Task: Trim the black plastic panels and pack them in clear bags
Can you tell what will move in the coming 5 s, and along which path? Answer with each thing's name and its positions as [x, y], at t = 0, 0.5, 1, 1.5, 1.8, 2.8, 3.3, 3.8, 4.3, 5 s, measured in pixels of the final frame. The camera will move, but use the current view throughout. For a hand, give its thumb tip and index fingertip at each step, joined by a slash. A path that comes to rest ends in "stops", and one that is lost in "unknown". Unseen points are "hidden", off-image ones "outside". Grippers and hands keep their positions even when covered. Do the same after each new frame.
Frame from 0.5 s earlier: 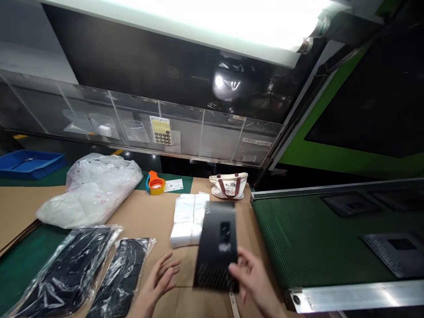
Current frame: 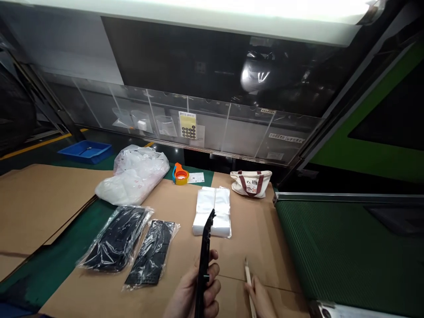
black plastic panel: [204, 263] [208, 274] [206, 281] [210, 285] [211, 284] [207, 284] [206, 286] [206, 287] [207, 284] [209, 282]
utility knife: [250, 287] [262, 271] [239, 252] [241, 255] [242, 260] [240, 248] [238, 256] [238, 254] [238, 253] [238, 272]
left hand: [202, 259]/[215, 255] [212, 275]/[218, 270] [207, 264]/[218, 272] [208, 269]/[218, 278] [211, 272]/[218, 283] [206, 269]/[216, 280] [211, 276]/[216, 282] [207, 274]/[216, 284] [206, 270]/[216, 282] [208, 271]/[217, 280]
right hand: [247, 280]/[251, 282] [273, 284]/[250, 255] [266, 272]/[242, 240] [272, 276]/[245, 240] [274, 286]/[243, 248] [273, 270]/[246, 238] [275, 280]/[245, 246] [271, 274]/[243, 242] [272, 276]/[244, 242] [274, 292]/[241, 257]

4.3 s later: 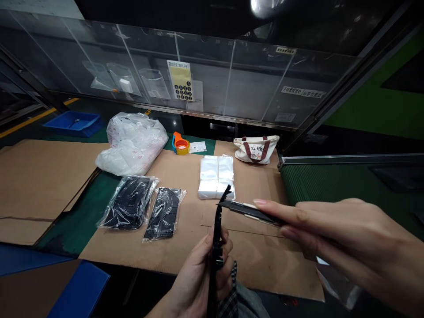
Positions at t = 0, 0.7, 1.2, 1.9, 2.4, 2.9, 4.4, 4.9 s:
black plastic panel: [217, 247] [218, 246] [193, 213] [239, 229] [249, 234] [243, 238] hidden [238, 234]
utility knife: [251, 212] [252, 232] [247, 229] hidden hidden hidden hidden hidden
left hand: [213, 228]/[224, 238] [215, 229]/[225, 236] [189, 217]/[183, 207] [187, 230]/[195, 216] [193, 220]/[202, 214] [185, 214]/[190, 209] unknown
right hand: [292, 234]/[259, 201] [294, 249]/[257, 217] [253, 235]/[245, 223] [283, 226]/[277, 220] [297, 215]/[278, 212] [313, 229]/[279, 219] unknown

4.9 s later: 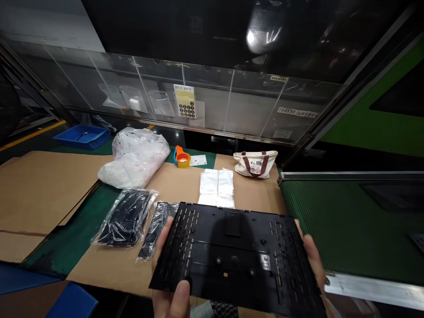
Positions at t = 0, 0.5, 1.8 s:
black plastic panel: [235, 258] [228, 248] hidden
left hand: [182, 269]/[164, 231] [189, 233]/[192, 220] [209, 204]/[208, 204]

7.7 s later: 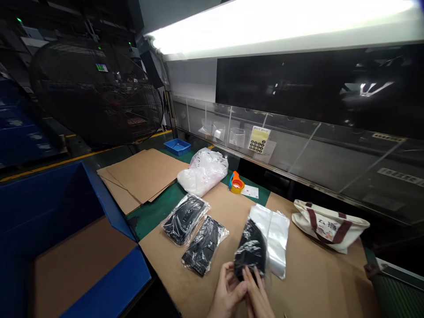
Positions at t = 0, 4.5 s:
black plastic panel: [250, 253] [216, 243]
clear plastic bag: [252, 247] [217, 243]

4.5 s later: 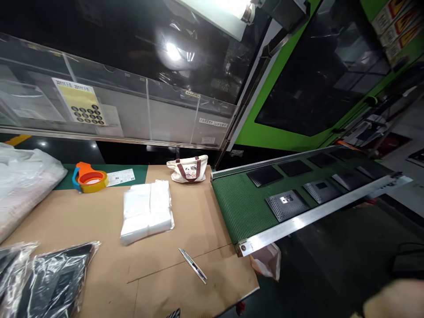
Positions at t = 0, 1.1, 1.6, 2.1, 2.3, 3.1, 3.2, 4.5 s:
black plastic panel: [287, 205] [291, 196] [228, 194] [143, 246] [133, 261] [160, 257] [161, 256] [133, 267]

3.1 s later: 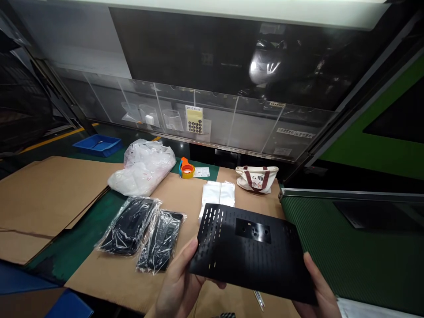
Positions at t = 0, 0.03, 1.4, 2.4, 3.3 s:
black plastic panel: [250, 250] [252, 250] [237, 246] [275, 233] [232, 234]
left hand: [201, 238]/[216, 239] [201, 238]/[216, 236] [195, 229]/[190, 206] [207, 220]/[213, 214] [215, 211]/[211, 215]
right hand: [305, 253]/[284, 245] [306, 252]/[283, 245] [291, 282]/[269, 256] [291, 258]/[287, 253] [242, 254]/[241, 252]

